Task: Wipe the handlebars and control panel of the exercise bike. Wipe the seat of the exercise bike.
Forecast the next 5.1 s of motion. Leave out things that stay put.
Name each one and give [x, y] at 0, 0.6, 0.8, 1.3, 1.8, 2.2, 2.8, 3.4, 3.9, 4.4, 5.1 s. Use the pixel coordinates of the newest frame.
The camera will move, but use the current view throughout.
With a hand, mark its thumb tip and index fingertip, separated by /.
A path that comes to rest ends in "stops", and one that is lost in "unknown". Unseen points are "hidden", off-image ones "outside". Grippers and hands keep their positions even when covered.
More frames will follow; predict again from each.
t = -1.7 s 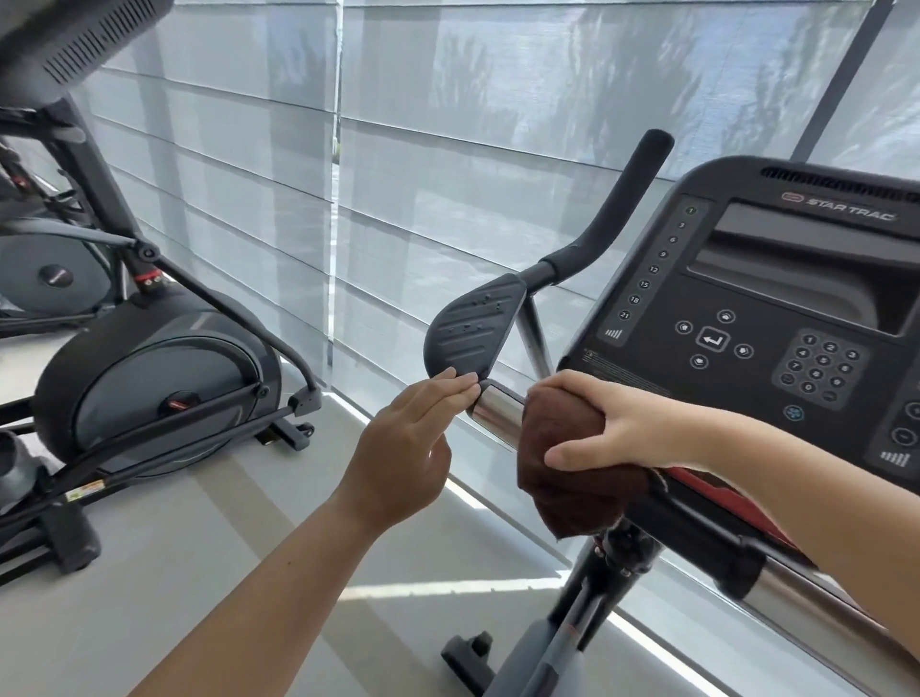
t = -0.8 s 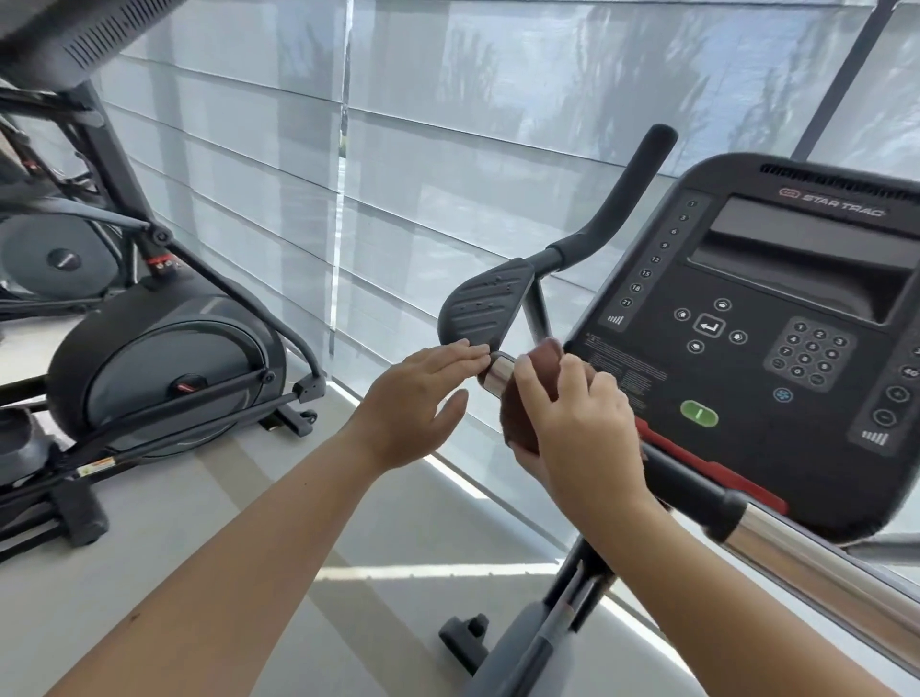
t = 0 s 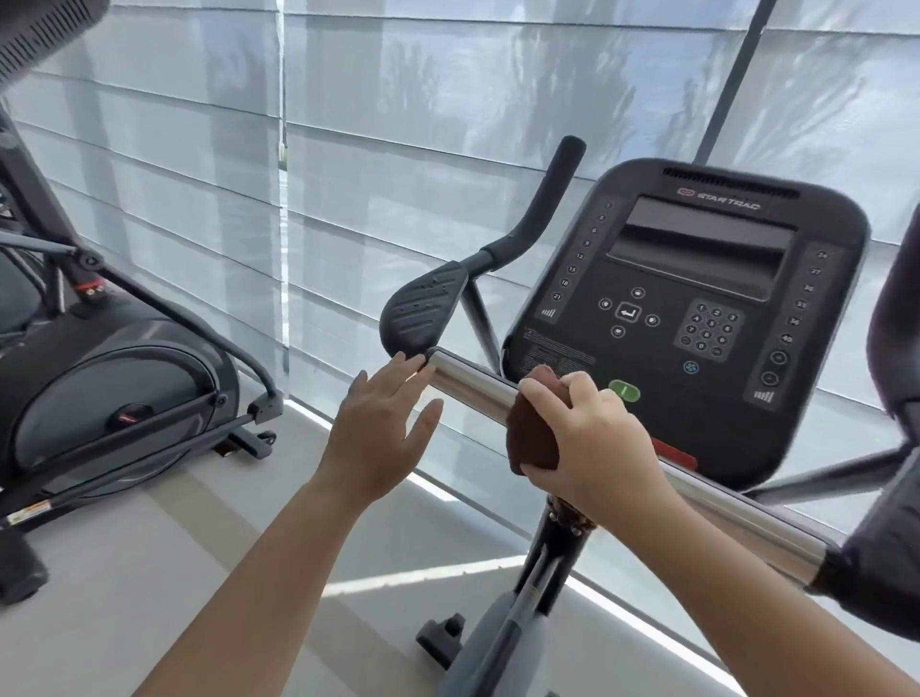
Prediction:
brown cleaning cloth: [535, 424] [584, 519] outside hidden hidden hidden outside outside [140, 347] [352, 248] [526, 183]
left hand: [435, 398]/[432, 363] [462, 575]/[441, 514] outside/[472, 688] unknown
right hand: [531, 479]/[534, 398] [553, 563]/[560, 441] outside/[598, 574] unknown

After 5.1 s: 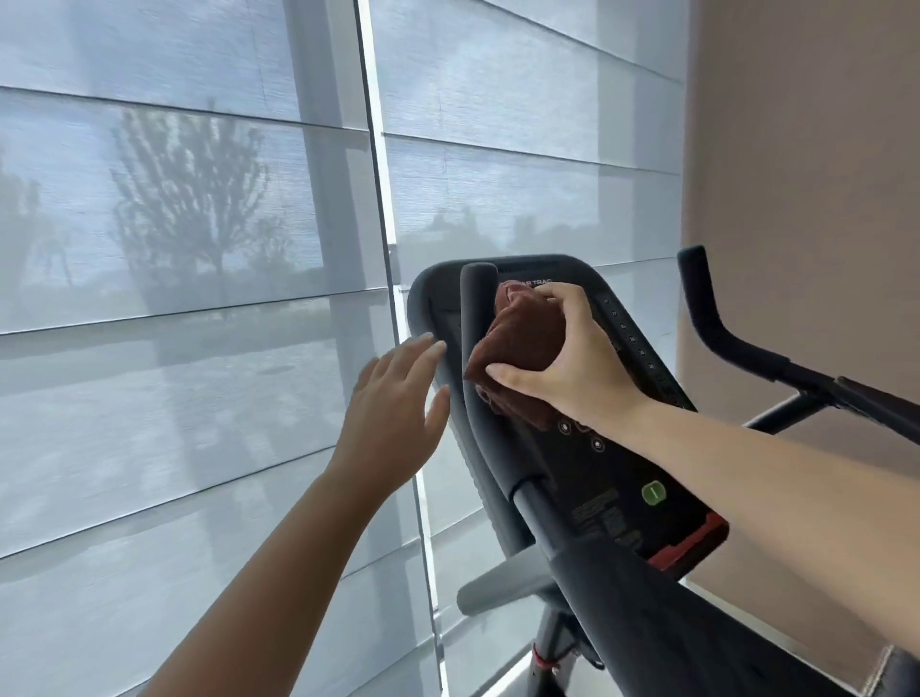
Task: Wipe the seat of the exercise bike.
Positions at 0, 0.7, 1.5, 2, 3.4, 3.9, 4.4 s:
brown cleaning cloth: [519, 349] [488, 360] [486, 342] [488, 306] [441, 404] [439, 404] [439, 349]
left hand: [444, 388]/[439, 343] [451, 326]/[464, 287] [473, 324]/[471, 277] [464, 318]/[472, 274] [465, 310]/[470, 268] [435, 285]/[477, 266] [419, 293]/[469, 269]
right hand: [485, 372]/[526, 295] [470, 331]/[489, 291] [470, 310]/[483, 267] [472, 269]/[482, 224] [444, 392]/[435, 342] [446, 387]/[444, 338] [447, 332]/[443, 284]

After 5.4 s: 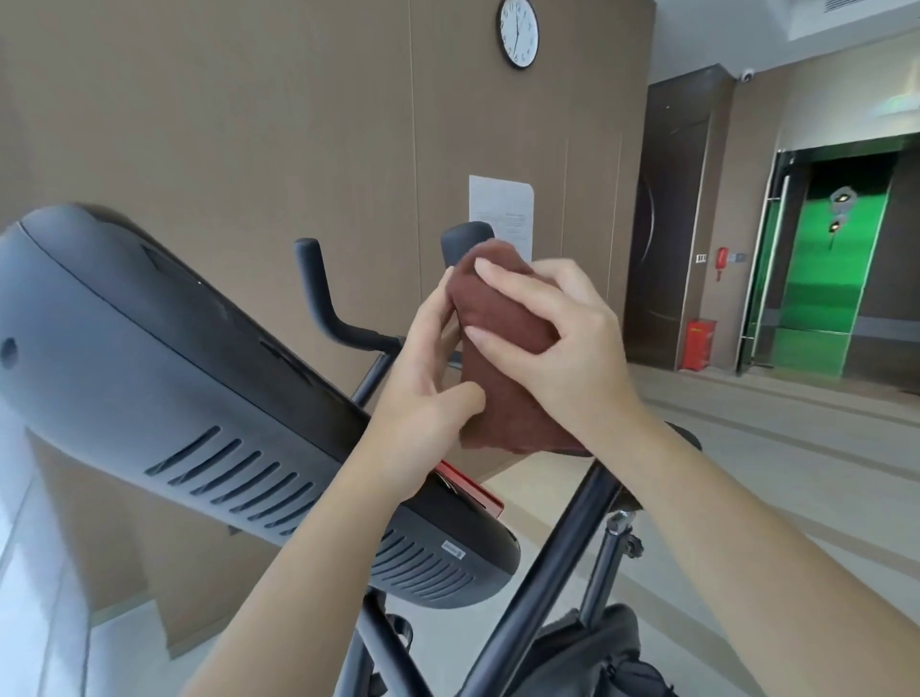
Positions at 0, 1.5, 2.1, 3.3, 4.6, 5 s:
brown cleaning cloth: [506, 352] [589, 439] [606, 438] [685, 426] [702, 427] [704, 438]
left hand: [473, 401]/[478, 273] [551, 420]/[526, 347] [548, 417]/[523, 372] [609, 425]/[569, 415] [643, 447]/[616, 426] [675, 432]/[618, 424]
right hand: [474, 333]/[481, 262] [552, 382]/[524, 347] [576, 428]/[545, 372] [648, 433]/[614, 406] [678, 433]/[672, 421] [690, 439]/[668, 427]

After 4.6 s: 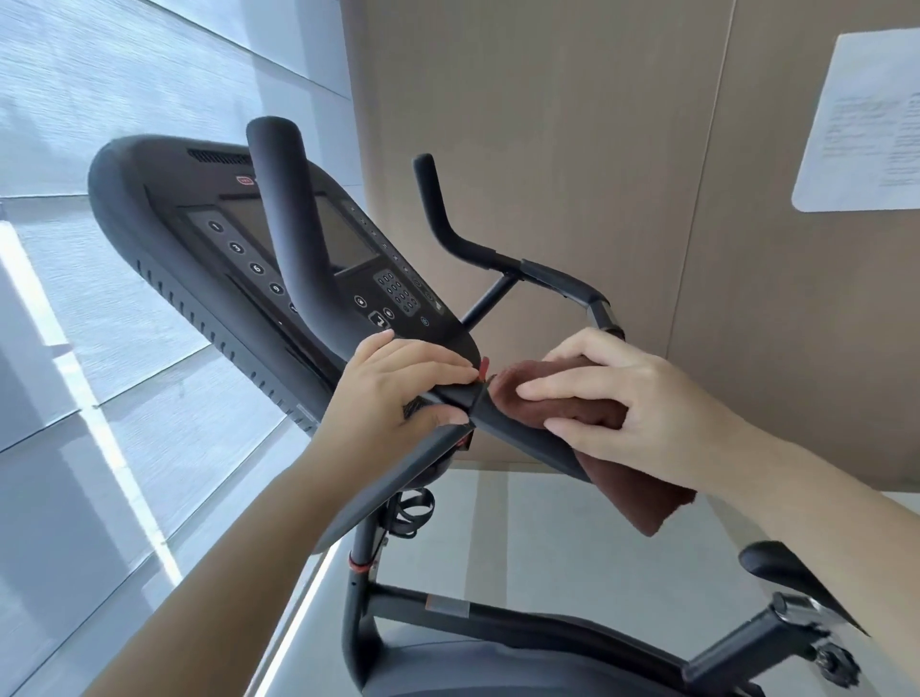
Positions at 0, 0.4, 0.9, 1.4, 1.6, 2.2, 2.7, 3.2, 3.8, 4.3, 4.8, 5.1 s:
brown cleaning cloth: [597, 435] [574, 446] [573, 468] [558, 468] [508, 441] [630, 462] [658, 425] [676, 422] [639, 413] [651, 428] [679, 426] [692, 449]
left hand: [475, 412]/[471, 378] [491, 406]/[474, 377] [474, 405]/[469, 375] [458, 401]/[470, 375] [456, 395]/[471, 374] [475, 398]/[477, 373] [473, 391]/[474, 370] [497, 437]/[476, 380] [562, 452]/[498, 381] [517, 452]/[492, 374] [525, 450]/[498, 374] [521, 461]/[489, 380]
right hand: [549, 423]/[517, 397] [535, 432]/[514, 403] [555, 454]/[544, 423] [532, 456]/[521, 426] [506, 437]/[486, 416] [576, 440]/[557, 405] [592, 405]/[567, 382] [616, 403]/[595, 382] [587, 405]/[566, 383] [598, 405]/[578, 380] [649, 395]/[636, 365] [655, 424]/[644, 391]

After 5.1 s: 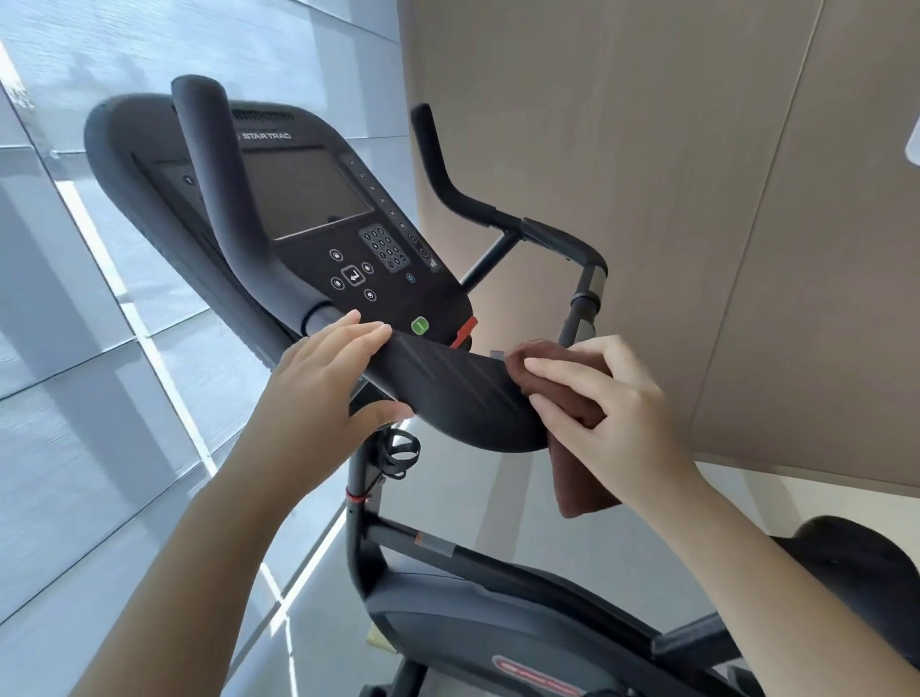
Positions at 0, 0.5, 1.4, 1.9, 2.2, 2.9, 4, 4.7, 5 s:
brown cleaning cloth: [569, 420] [627, 334] [574, 369] [655, 406] [760, 503] outside [900, 583] [853, 541] [888, 595]
left hand: [401, 413]/[384, 335] [586, 408]/[550, 347] [581, 402]/[534, 383] [607, 423]/[587, 400] [690, 521]/[683, 496] [877, 618]/[846, 568] [813, 589]/[783, 538] stops
right hand: [539, 392]/[532, 358] [593, 318]/[589, 286] [564, 361]/[553, 340] [633, 398]/[623, 359] [734, 487]/[722, 445] outside [885, 579]/[869, 549] [816, 510]/[798, 499] [873, 599]/[850, 570]

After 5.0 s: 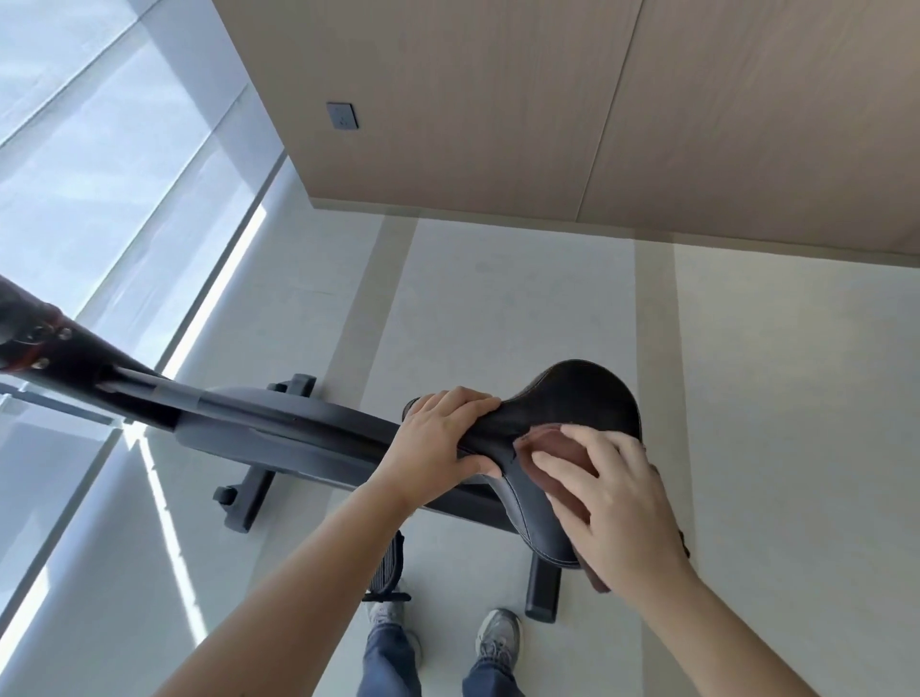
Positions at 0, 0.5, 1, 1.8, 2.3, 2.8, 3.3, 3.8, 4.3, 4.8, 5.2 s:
brown cleaning cloth: [568, 486] [571, 486] [528, 463] [480, 436] [554, 466] [546, 489] [563, 531] [589, 492] [554, 475] [552, 468] [626, 427]
left hand: [504, 467]/[497, 398] [503, 465]/[496, 398] [445, 453]/[446, 391] [430, 442]/[434, 402] [468, 458]/[467, 394] [485, 456]/[481, 398] [481, 460]/[482, 399] [470, 455]/[477, 402] [476, 458]/[476, 401] [475, 457]/[476, 400] [534, 489]/[533, 391]
right hand: [550, 489]/[535, 455] [557, 478]/[540, 455] [503, 466]/[480, 437] [424, 451]/[401, 422] [514, 462]/[498, 436] [502, 476]/[489, 457] [544, 552]/[518, 536] [560, 479]/[546, 456] [520, 469]/[504, 449] [515, 457]/[496, 432] [602, 389]/[597, 359]

